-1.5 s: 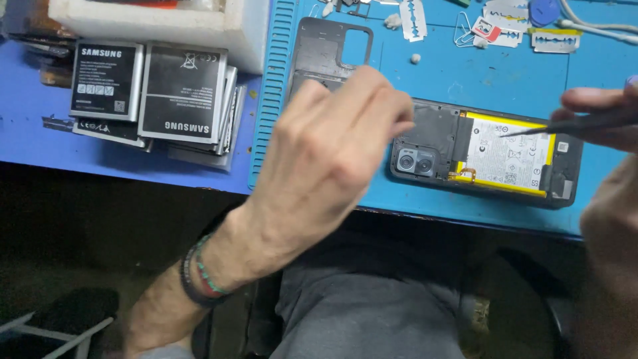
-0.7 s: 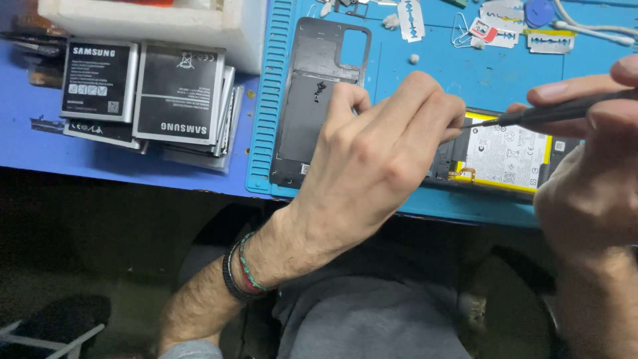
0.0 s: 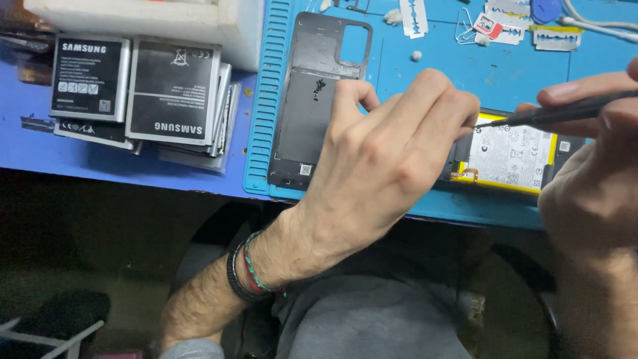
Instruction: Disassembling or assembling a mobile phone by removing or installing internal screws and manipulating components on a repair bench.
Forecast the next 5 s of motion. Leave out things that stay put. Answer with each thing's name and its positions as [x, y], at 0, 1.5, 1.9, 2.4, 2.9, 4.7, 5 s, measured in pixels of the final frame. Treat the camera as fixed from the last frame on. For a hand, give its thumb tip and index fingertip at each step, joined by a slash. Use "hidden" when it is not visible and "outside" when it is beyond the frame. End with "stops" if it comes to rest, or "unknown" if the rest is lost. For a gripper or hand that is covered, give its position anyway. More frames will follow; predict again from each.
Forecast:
slim gray precision screwdriver: [573, 111] [560, 70] [541, 76] [541, 80] [539, 82] hidden [534, 86]
left hand: [451, 96]/[459, 120] [427, 94]/[439, 119] [326, 59]/[362, 58] [414, 117]/[409, 116] [421, 122]/[417, 115] [267, 61]/outside [256, 99]/[293, 89]
right hand: [630, 115]/[603, 89] [517, 55]/[537, 69] [575, 60]/[543, 51] [587, 62]/[556, 50] [591, 64]/[559, 55] unknown

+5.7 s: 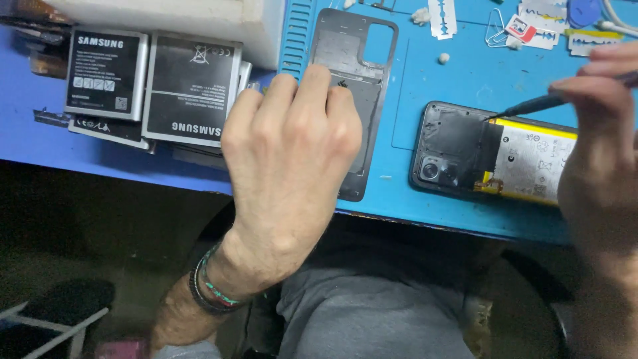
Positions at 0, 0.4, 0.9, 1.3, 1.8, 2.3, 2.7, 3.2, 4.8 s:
slim gray precision screwdriver: [568, 97] [567, 75] [562, 84] [568, 84] [557, 139] [550, 153] [542, 141] [537, 144] [534, 145]
left hand: [284, 116]/[323, 144] [279, 103]/[322, 126] [357, 82]/[348, 106] [373, 89]/[381, 116] [449, 148]/[434, 144] [444, 153]/[435, 153] [460, 193]/[431, 153] [455, 194]/[426, 143] [437, 197]/[434, 120]
right hand: [594, 93]/[560, 72] [600, 65]/[554, 51] [555, 84]/[552, 60] [561, 78]/[548, 72] [601, 132]/[577, 136] [545, 143]/[532, 161] [500, 121]/[505, 152] [485, 127]/[495, 150] [503, 129]/[499, 157]

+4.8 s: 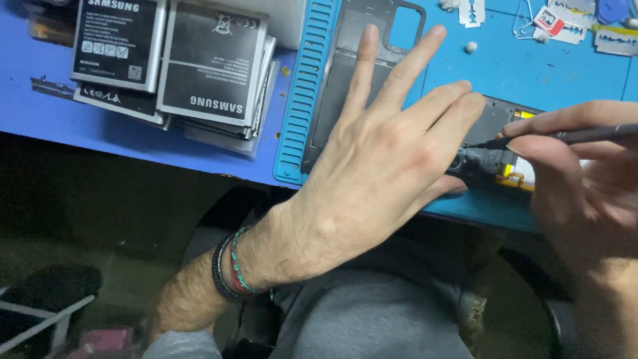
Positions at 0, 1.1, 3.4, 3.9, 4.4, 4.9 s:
slim gray precision screwdriver: [563, 138] [557, 146] outside outside outside hidden
left hand: [458, 188]/[468, 107] [290, 91]/[360, 41] [442, 181]/[457, 153] [448, 178]/[455, 156] [455, 182]/[434, 148] [453, 179]/[428, 151]
right hand: [530, 121]/[522, 150] [588, 167]/[562, 113] unknown

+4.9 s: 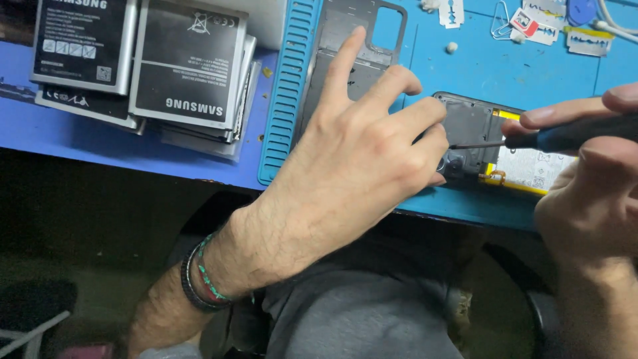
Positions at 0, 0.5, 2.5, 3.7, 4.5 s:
blue and black handled screwdriver: [563, 138] [561, 136] [550, 141] [550, 128] [552, 135]
left hand: [441, 174]/[415, 146] [437, 170]/[415, 147] [313, 52]/[336, 97] [310, 56]/[325, 101] [330, 3]/[349, 37]
right hand: [598, 153]/[576, 141] [594, 148]/[553, 143] [595, 135]/[583, 113] [633, 112]/[585, 71] [578, 137]/[572, 124]

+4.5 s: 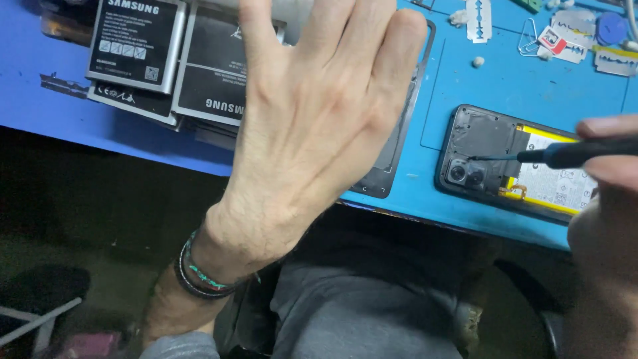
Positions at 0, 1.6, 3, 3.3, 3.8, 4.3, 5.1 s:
blue and black handled screwdriver: [573, 155] [623, 141] hidden hidden hidden hidden hidden
left hand: [365, 24]/[381, 54] [408, 89]/[422, 127] [445, 129]/[437, 133] [455, 117]/[455, 125] [457, 108]/[441, 113] [499, 126]/[486, 133] [506, 125]/[492, 128]
right hand: [599, 158]/[594, 145] [581, 147]/outside unknown

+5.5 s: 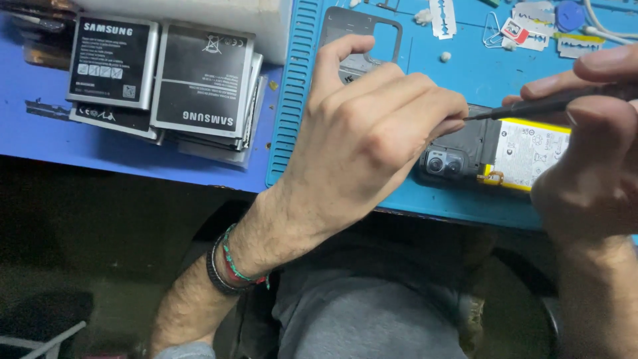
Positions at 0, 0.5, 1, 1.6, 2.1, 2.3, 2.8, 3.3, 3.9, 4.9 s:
slim gray precision screwdriver: [558, 103] [548, 115] [509, 118] [502, 124] [495, 124] [491, 122] [493, 129] [500, 121] [525, 115] [545, 98]
left hand: [458, 101]/[451, 113] [443, 119]/[448, 128] [433, 183]/[411, 147] [436, 181]/[424, 117] [433, 182]/[421, 119] [433, 183]/[423, 116] [434, 175]/[425, 101] [300, 69]/[335, 83] [306, 84]/[333, 118] [369, 37]/[379, 69]
right hand: [605, 120]/[569, 110] [515, 103]/[505, 120] [458, 108]/[482, 126] [466, 108]/[485, 141] [467, 110]/[482, 144] [467, 106]/[487, 150] [552, 133]/[537, 116] [511, 124]/[511, 108] [508, 115]/[484, 110] [511, 104]/[549, 48]

